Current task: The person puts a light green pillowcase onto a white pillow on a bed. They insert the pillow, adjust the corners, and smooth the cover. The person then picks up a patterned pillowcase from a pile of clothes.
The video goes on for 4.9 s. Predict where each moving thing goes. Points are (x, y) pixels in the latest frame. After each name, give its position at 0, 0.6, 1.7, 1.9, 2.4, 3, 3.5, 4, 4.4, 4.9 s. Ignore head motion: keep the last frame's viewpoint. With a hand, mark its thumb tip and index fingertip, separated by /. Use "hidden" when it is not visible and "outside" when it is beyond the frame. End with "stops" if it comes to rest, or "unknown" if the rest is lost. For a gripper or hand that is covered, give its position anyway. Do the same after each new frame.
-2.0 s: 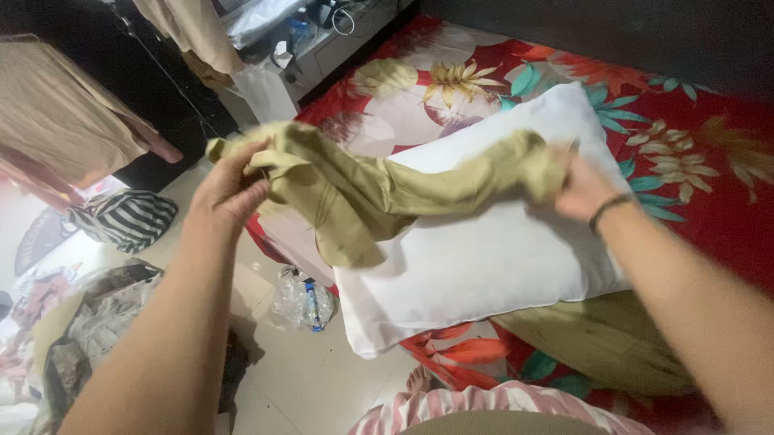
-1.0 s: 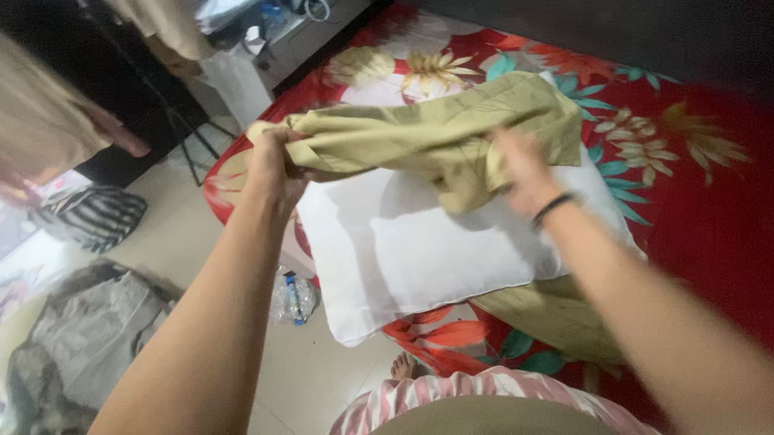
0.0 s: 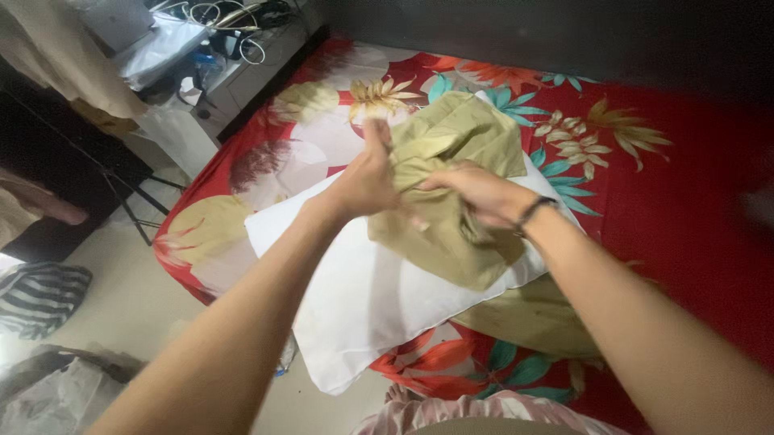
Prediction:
light green pillowcase: (450, 193) (524, 176) (445, 192) (444, 188) (443, 171) (454, 179) (416, 166) (393, 154) (315, 159) (211, 426)
left hand: (423, 214)/(392, 126) (378, 180)/(358, 164) (358, 184)/(370, 180) (336, 166)/(357, 183) (274, 135)/(293, 137) (396, 199)/(422, 234) (295, 82)/(325, 118) (240, 146)/(224, 132) (9, 177)/(23, 140) outside
right hand: (425, 182)/(412, 185) (675, 107)/(640, 89) (483, 171)/(474, 172) (540, 140)/(527, 137) (546, 133)/(539, 131) (499, 133)/(467, 140) (497, 135)/(490, 115) (460, 100)/(473, 80) (424, 48)/(424, 28) (366, 156)/(389, 158)

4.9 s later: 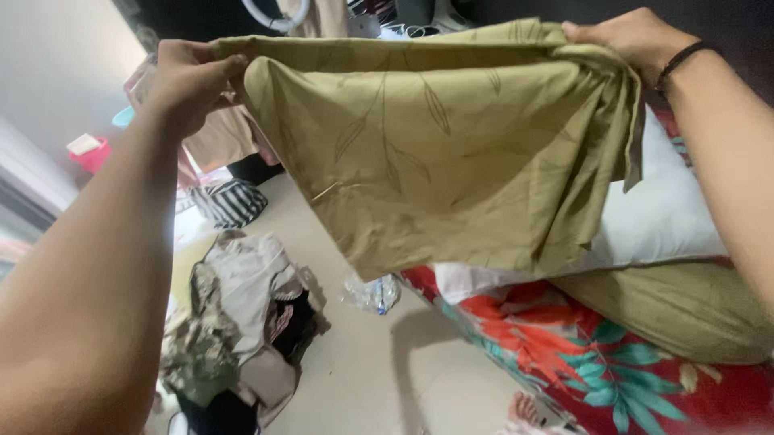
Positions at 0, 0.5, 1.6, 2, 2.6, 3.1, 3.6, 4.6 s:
light green pillowcase: (435, 151) (396, 206) (423, 233) (399, 243) (419, 274) (425, 271) (450, 257) (474, 288)
left hand: (244, 58)/(249, 58) (118, 75)/(128, 109) (257, 63)/(267, 71) (355, 77)/(341, 99) (382, 172)/(384, 193) (395, 191)/(398, 196) (330, 242)/(317, 239) (356, 238)/(354, 238)
right hand: (565, 28)/(568, 48) (559, 66)/(566, 81) (516, 61)/(514, 56) (368, 174)/(375, 180) (407, 165)/(400, 182) (450, 180)/(447, 193) (577, 175)/(585, 184) (645, 284)/(638, 274)

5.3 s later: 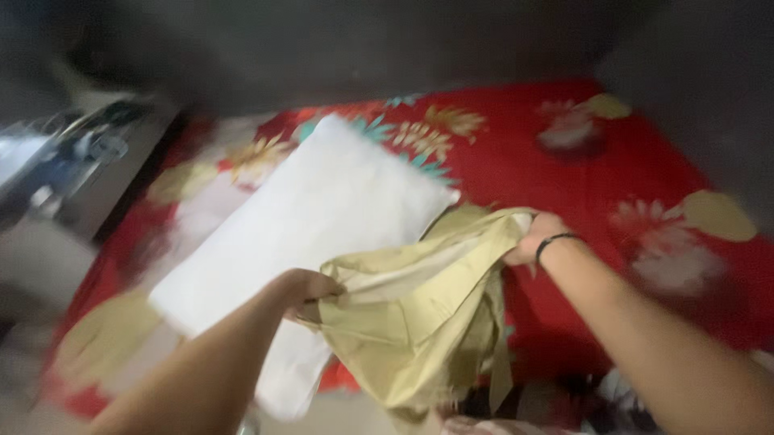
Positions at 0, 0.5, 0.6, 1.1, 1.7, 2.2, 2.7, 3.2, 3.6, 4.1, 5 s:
light green pillowcase: (423, 308) (464, 90) (475, 67) (368, 162) (358, 195) (372, 196) (315, 152) (306, 158) (312, 211) (281, 177) (242, 196)
white pillow: (302, 242) (302, 242) (302, 242) (302, 242) (285, 246) (302, 240) (305, 231) (370, 179) (412, 244) (425, 216) (450, 213)
left hand: (342, 295)/(341, 306) (375, 12)/(399, 22) outside (280, 175)/(276, 174) (275, 219)/(273, 226) (286, 226)/(278, 223) (246, 221)/(261, 233) (328, 223)/(353, 234) (280, 216)/(297, 219) (202, 115)/(195, 108) (175, 155)/(135, 126)
right hand: (522, 217)/(499, 211) outside outside (419, 182)/(411, 190) (372, 243)/(385, 268) (366, 234)/(385, 256) (357, 159)/(365, 169) (381, 124)/(418, 107) (392, 195)/(404, 186) (374, 183)/(393, 178) (413, 166)/(441, 162)

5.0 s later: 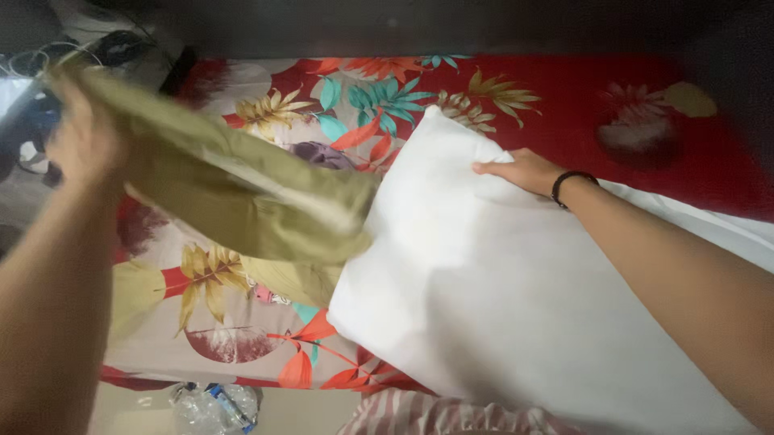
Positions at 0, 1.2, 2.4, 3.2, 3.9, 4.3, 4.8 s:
light green pillowcase: (236, 181) (322, 146) (263, 154) (295, 214) (295, 233) (298, 238) (345, 162)
white pillow: (544, 284) (419, 304) (418, 264) (405, 254) (410, 257) (425, 252) (474, 260)
left hand: (140, 125)/(75, 78) (327, 173)/(329, 123) (170, 183)/(124, 142) (245, 336)/(248, 348) (336, 142)/(336, 143) (339, 142)/(332, 145) (395, 188)/(405, 167)
right hand: (474, 172)/(506, 161) (340, 194)/(348, 190) (417, 148)/(413, 92) (399, 126)/(393, 114) (368, 155)/(389, 123) (369, 199)/(400, 146) (403, 156)/(403, 134)

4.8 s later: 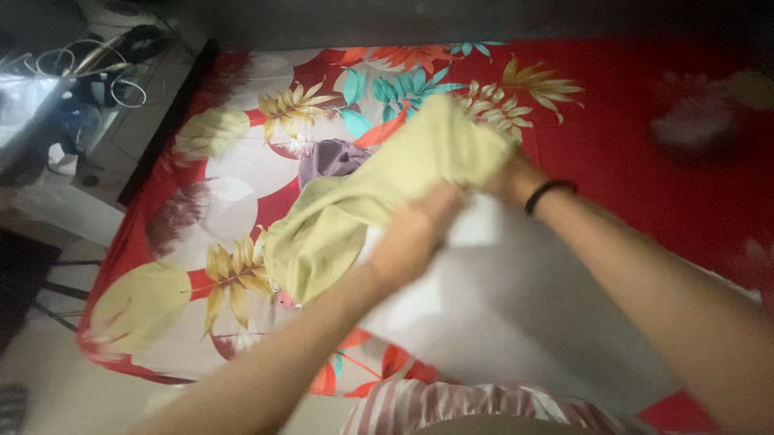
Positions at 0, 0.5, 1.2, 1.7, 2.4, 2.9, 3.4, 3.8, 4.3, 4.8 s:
light green pillowcase: (393, 181) (391, 159) (375, 182) (368, 184) (331, 155) (343, 165) (324, 168) (343, 196) (364, 219) (373, 243)
white pillow: (532, 296) (506, 281) (475, 253) (447, 262) (451, 248) (417, 250) (432, 263) (477, 280) (520, 313) (518, 300)
left hand: (455, 219)/(468, 196) (320, 218)/(317, 219) (302, 284)/(297, 247) (296, 236)/(291, 226) (256, 202)/(239, 182) (248, 222)/(246, 223) (326, 243)/(337, 218) (335, 272)/(335, 224) (390, 298)/(408, 249) (387, 338)/(417, 289)
right hand: (452, 172)/(453, 148) (451, 162)/(462, 135) (332, 322)/(317, 286) (316, 275)/(317, 251) (350, 290)/(363, 262) (328, 264)/(340, 265) (386, 196)/(405, 208) (364, 306)/(358, 252) (422, 270)/(416, 253) (416, 294)/(409, 279)

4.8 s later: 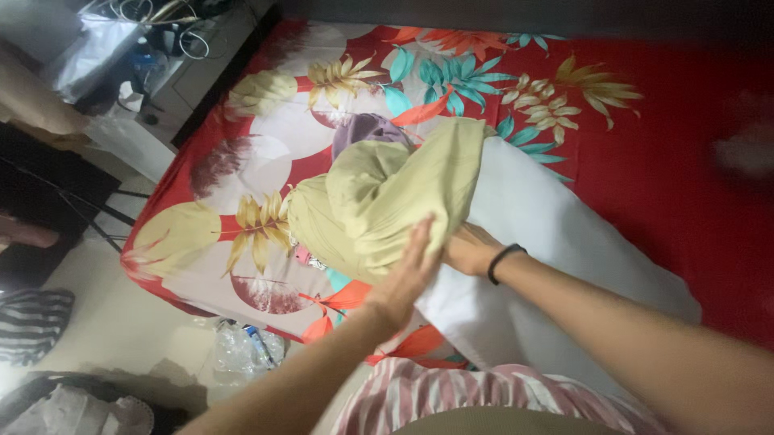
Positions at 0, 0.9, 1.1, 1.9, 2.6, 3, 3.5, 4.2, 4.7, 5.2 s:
light green pillowcase: (405, 193) (395, 169) (388, 170) (386, 154) (452, 155) (508, 111) (500, 161) (481, 152) (451, 148) (473, 142)
white pillow: (538, 272) (535, 248) (526, 256) (508, 234) (578, 287) (585, 272) (555, 273) (557, 275) (540, 271) (547, 289)
left hand: (406, 281)/(439, 240) (439, 208)/(423, 193) (425, 185)/(415, 183) (447, 120)/(441, 82) (610, 197)/(612, 201) (630, 162)/(636, 158) (430, 79)/(420, 90) (509, 232)/(493, 195) (498, 238)/(515, 201) (502, 206)/(511, 202)
right hand: (440, 254)/(435, 240) (465, 204)/(483, 169) (478, 189)/(500, 159) (461, 171)/(498, 109) (501, 213)/(500, 208) (587, 151)/(575, 169) (551, 164)/(542, 163) (519, 160)/(520, 150) (523, 170)/(533, 155) (569, 212)/(569, 208)

